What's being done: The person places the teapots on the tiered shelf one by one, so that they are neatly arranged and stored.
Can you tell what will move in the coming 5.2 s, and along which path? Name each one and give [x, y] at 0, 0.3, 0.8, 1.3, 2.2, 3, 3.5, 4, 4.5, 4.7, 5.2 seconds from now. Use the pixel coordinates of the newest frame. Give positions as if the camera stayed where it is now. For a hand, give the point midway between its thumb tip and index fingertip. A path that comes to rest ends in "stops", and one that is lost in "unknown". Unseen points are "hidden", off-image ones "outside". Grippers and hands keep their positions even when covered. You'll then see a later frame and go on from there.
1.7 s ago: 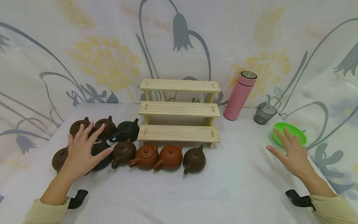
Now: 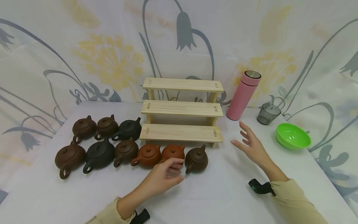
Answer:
dark brown clay teapot: [196, 159] [196, 159] [198, 160] [199, 160] [201, 147] [200, 111] [205, 89] [209, 79] stops
left hand: [186, 169] [191, 170] [195, 173] [199, 174] [195, 157] [192, 120] [199, 98] [205, 85] [207, 84] [208, 84] [204, 86]
right hand: [236, 130] [228, 131] [219, 135] stops

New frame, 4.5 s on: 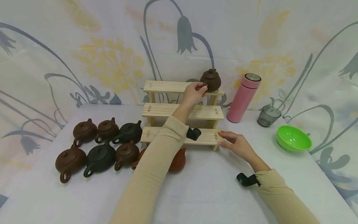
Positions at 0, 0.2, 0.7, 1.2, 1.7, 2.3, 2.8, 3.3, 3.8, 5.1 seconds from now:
smooth red clay teapot: [177, 160] [177, 160] [177, 160] [177, 160] [177, 160] [177, 160] [177, 160] [177, 160] [173, 160] [174, 148]
left hand: [207, 87] [209, 87] [204, 88] [190, 102] [181, 117] [170, 139] [166, 156] [167, 167] [168, 170] [170, 160]

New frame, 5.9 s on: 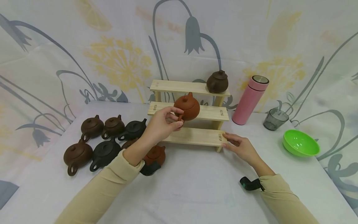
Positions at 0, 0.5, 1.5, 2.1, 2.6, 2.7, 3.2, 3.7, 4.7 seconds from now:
smooth red clay teapot: [187, 107] [189, 90] [194, 80] stops
left hand: [185, 118] [190, 98] [196, 86] [199, 85] [194, 88] [190, 89] [167, 108] [150, 129] [145, 161]

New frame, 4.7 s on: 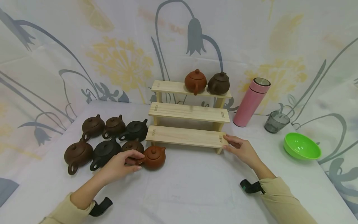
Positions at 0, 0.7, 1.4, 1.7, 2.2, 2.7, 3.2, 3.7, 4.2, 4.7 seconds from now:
red clay teapot with ridged lid: [154, 157] [156, 160] [158, 143] [158, 127] [159, 109] [159, 94] [164, 85] [168, 81] stops
left hand: [145, 161] [154, 168] [156, 154] [157, 138] [159, 118] [159, 101] [164, 90] [169, 84] [172, 83] [167, 88]

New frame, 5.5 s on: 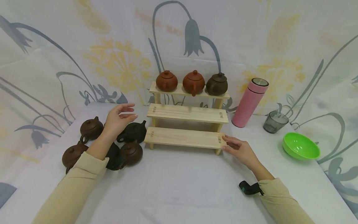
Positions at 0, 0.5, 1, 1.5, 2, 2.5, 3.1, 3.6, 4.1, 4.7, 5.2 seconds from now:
brown clay teapot with ridged lid: [131, 153] [131, 153] [131, 153] [131, 153] [132, 153] [133, 152] [140, 137] [161, 127] [178, 120] [196, 114] [207, 112]
left hand: [138, 110] [129, 123] [119, 138] [122, 157] [129, 163] [130, 160] [138, 148] [159, 139] [177, 131] [197, 124] [208, 121]

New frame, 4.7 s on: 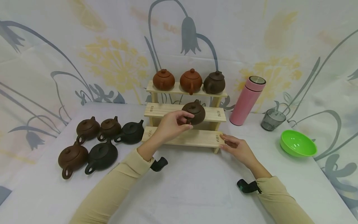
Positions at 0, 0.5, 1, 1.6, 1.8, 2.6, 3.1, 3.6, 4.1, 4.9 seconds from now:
brown clay teapot with ridged lid: [194, 113] [205, 111] [210, 110] stops
left hand: [194, 123] [206, 119] [212, 117] [217, 116] [217, 117] [186, 122] [161, 129] [131, 134] [103, 144] [104, 163]

